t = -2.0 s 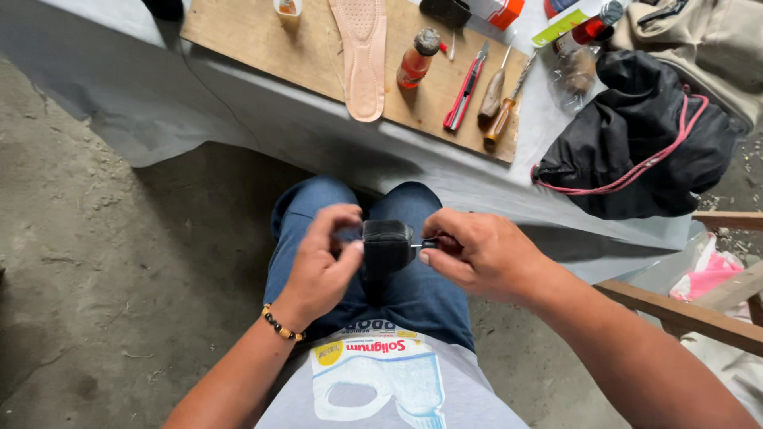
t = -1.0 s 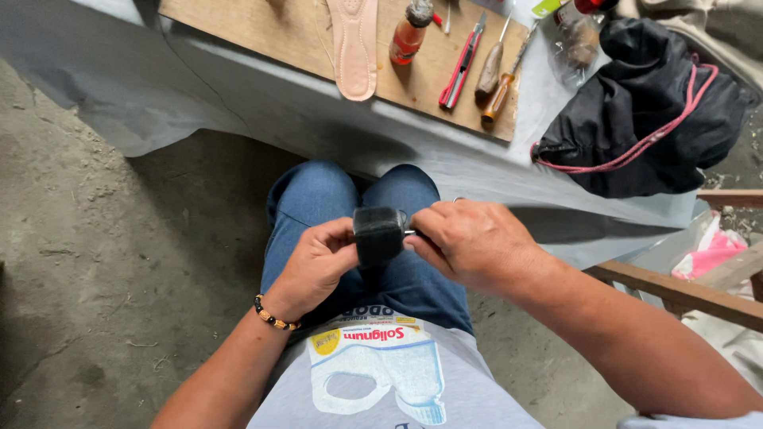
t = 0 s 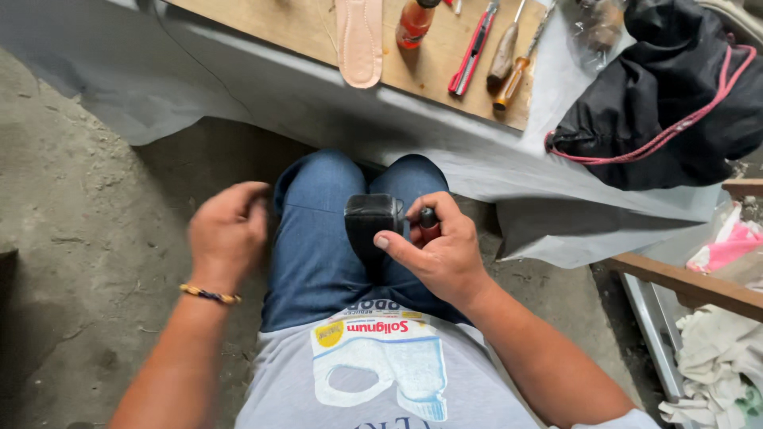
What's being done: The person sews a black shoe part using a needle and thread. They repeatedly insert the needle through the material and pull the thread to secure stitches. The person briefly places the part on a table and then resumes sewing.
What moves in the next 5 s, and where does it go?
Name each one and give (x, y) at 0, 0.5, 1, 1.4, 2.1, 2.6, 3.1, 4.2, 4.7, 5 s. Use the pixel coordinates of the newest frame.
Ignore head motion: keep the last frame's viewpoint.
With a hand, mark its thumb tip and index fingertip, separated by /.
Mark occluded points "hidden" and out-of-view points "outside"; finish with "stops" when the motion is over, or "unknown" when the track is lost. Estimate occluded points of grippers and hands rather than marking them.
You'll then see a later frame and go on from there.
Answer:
sewing awl with dark red handle: (428, 219) (427, 220) (429, 221) (424, 218) (480, 241) hidden hidden hidden (471, 214) (471, 237)
black thread: hidden hidden (402, 230) (405, 223) (420, 223) (457, 200) (410, 231) (421, 203) (418, 201) (414, 202)
left hand: (266, 202)/(273, 189) (346, 232)/(342, 216) (354, 234)/(361, 219) (357, 237)/(363, 227) (354, 237)/(354, 239) (412, 232)/(409, 206) (392, 147)/(399, 130) (332, 241)/(331, 235) (353, 262)/(348, 237) (375, 222)/(372, 205)
right hand: (381, 239)/(411, 220) (423, 227)/(418, 212) (426, 226)/(413, 216) (431, 212)/(421, 212) (484, 237)/(462, 237) outside/(737, 168) (435, 267)/(418, 269) (369, 241)/(412, 235) (427, 217)/(436, 196) (453, 245)/(453, 218)

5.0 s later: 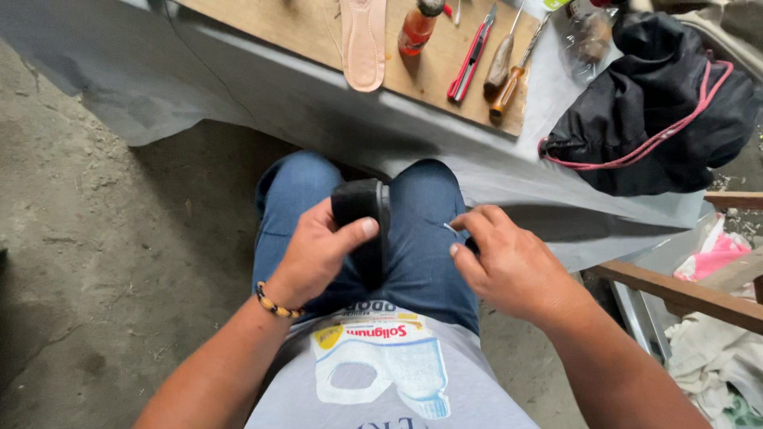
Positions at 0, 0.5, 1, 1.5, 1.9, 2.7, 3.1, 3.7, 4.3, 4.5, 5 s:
black shoe: (364, 224) (357, 210) (355, 206) (353, 207) (355, 206) (349, 203) (353, 207) (373, 216) stops
sewing awl with dark red handle: (469, 242) (461, 248) (411, 207) (410, 208) (393, 199) (373, 190) (383, 192) (419, 198) (413, 199) (403, 200) (438, 193)
black thread: (423, 220) (423, 220) (423, 220) (423, 220) hidden hidden hidden hidden hidden hidden (402, 188)
left hand: (376, 226)/(373, 210) (361, 209)/(357, 193) (363, 211)/(360, 194) (363, 211)/(359, 193) (367, 211)/(363, 194) (364, 202)/(360, 186) (371, 210)/(365, 197) (296, 203)/(298, 195) (302, 206)/(312, 207) (367, 214)/(374, 203) (373, 217)/(377, 206)
right hand: (451, 249)/(451, 224) (459, 248)/(450, 234) (402, 213)/(390, 197) (406, 208)/(391, 197) (406, 209)/(397, 206) (389, 207)/(391, 200) (394, 207)/(399, 199) (413, 204)/(421, 199) (414, 205)/(425, 204) (406, 203)/(426, 206) (400, 201)/(448, 193)

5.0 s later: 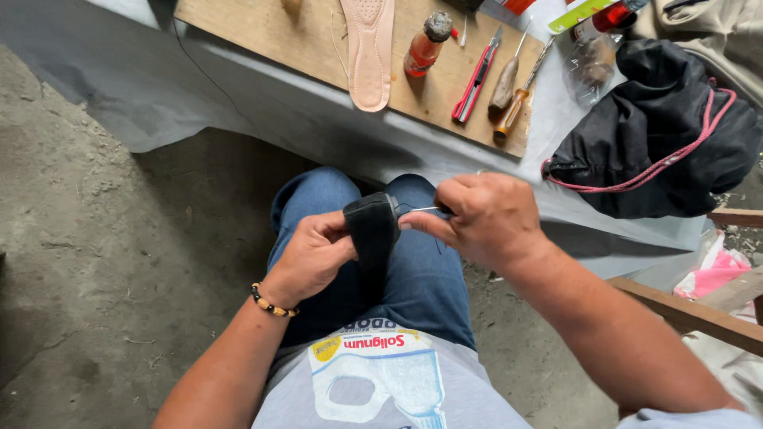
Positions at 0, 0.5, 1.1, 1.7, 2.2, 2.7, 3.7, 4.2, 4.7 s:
black shoe: (372, 236) (370, 234) (364, 232) (365, 232) (361, 235) stops
sewing awl with dark red handle: (441, 211) (448, 208) (429, 214) (424, 222) (420, 212) (412, 209) (437, 232) (451, 245) hidden
black thread: (405, 207) (406, 208) (309, 206) (396, 221) (392, 210) (389, 214) (406, 206) (399, 218) (392, 217)
left hand: (375, 232)/(379, 222) (356, 225)/(363, 214) (279, 206)/(276, 180) (347, 227)/(344, 182) (320, 224)/(329, 197) (305, 219)/(316, 192) (332, 223)/(339, 196) (287, 237)/(285, 244) (328, 236)/(309, 256)
right hand: (403, 218)/(452, 210) (415, 214)/(425, 208) (415, 223)/(412, 207) (413, 230)/(403, 223) (416, 219)/(408, 206) (413, 212)/(403, 206) (570, 229)/(532, 221) (449, 225)/(446, 242) (366, 226)/(406, 226)

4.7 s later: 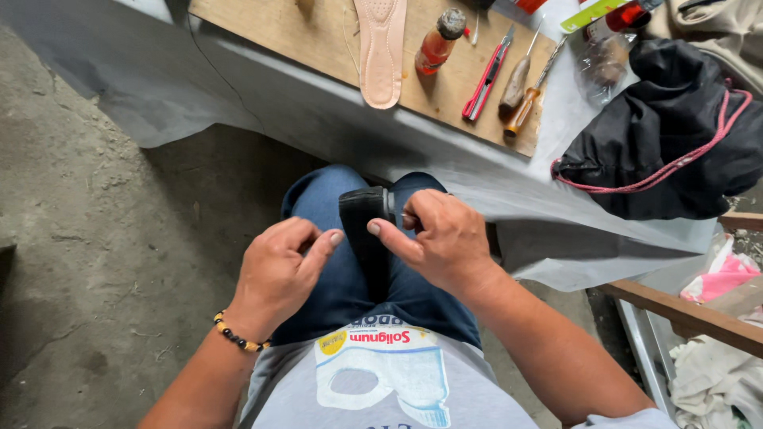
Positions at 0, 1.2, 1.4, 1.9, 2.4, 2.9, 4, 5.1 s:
sewing awl with dark red handle: hidden (431, 233) (430, 232) (419, 223) (412, 216) (414, 220) (404, 222) (412, 215)
left hand: (337, 233)/(317, 253) (369, 229)/(369, 212) (370, 228)/(370, 211) (379, 224)/(378, 211) (378, 222)/(377, 207) (358, 224)/(345, 210) (350, 226)/(358, 217) (334, 218)/(338, 203)
right hand: (374, 223)/(414, 224) (424, 239)/(421, 222) (423, 238)/(421, 228) (406, 226)/(423, 229) (396, 222)/(412, 220) (403, 228)/(413, 215) (403, 228)/(421, 226) (437, 219)/(418, 224)

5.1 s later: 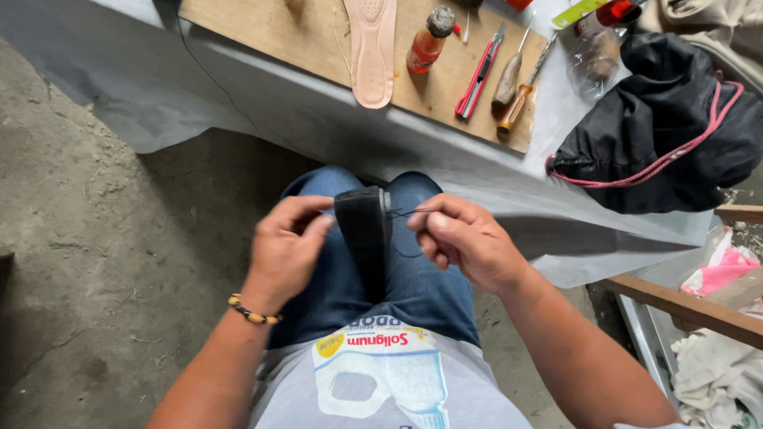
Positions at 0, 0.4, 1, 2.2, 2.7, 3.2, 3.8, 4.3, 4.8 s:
sewing awl with dark red handle: (406, 215) (409, 212) (419, 218) (437, 236) (431, 224) (432, 228) (561, 172) (446, 211) hidden
black thread: (403, 217) (403, 241) (408, 243) (401, 233) (400, 233) (403, 235) (456, 175) (408, 207) (409, 209)
left hand: (328, 219)/(332, 204) (289, 212)/(293, 200) (295, 212)/(299, 200) (289, 208)/(294, 197) (314, 216)/(312, 197) (351, 236)/(344, 215) (350, 234)/(348, 224) (351, 232)/(353, 222) (350, 231)/(345, 247)
right hand: (431, 218)/(412, 223) (422, 213)/(411, 208) (425, 221)/(419, 216) (431, 241)/(422, 230) (423, 229)/(417, 218) (424, 229)/(418, 222) (578, 164)/(558, 150) (426, 216)/(420, 185) (442, 218)/(434, 217)

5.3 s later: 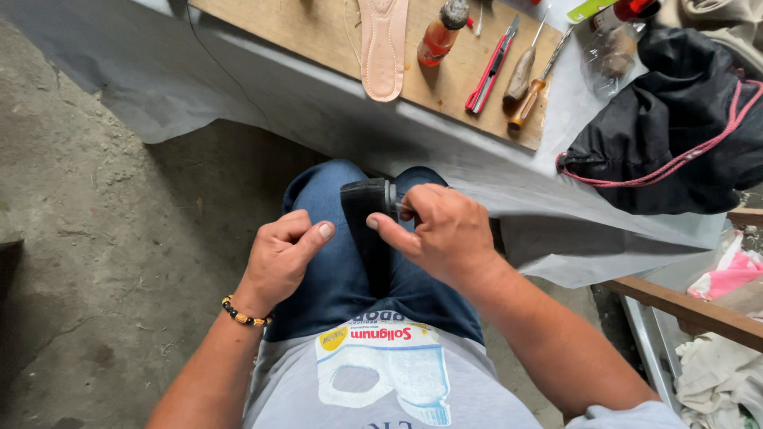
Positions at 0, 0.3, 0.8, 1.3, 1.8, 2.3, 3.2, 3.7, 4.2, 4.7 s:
black shoe: (367, 224) (368, 223) (372, 220) (310, 280) stops
sewing awl with dark red handle: hidden hidden (469, 197) (429, 207) (392, 223) (390, 223) (381, 212) (376, 210) (371, 210) (369, 209)
left hand: (329, 226)/(304, 258) (317, 233)/(292, 264) (390, 249)/(385, 219) (341, 201)/(343, 186) (321, 230)/(328, 220) (328, 227)/(329, 216) (336, 227)/(332, 217) (335, 222)/(330, 210) stops
right hand: (374, 220)/(412, 219) (377, 217)/(409, 219) (437, 191)/(446, 176) (420, 213)/(407, 198) (384, 229)/(380, 208) (381, 228)/(379, 214) (370, 216)/(381, 216) (364, 214)/(370, 214) stops

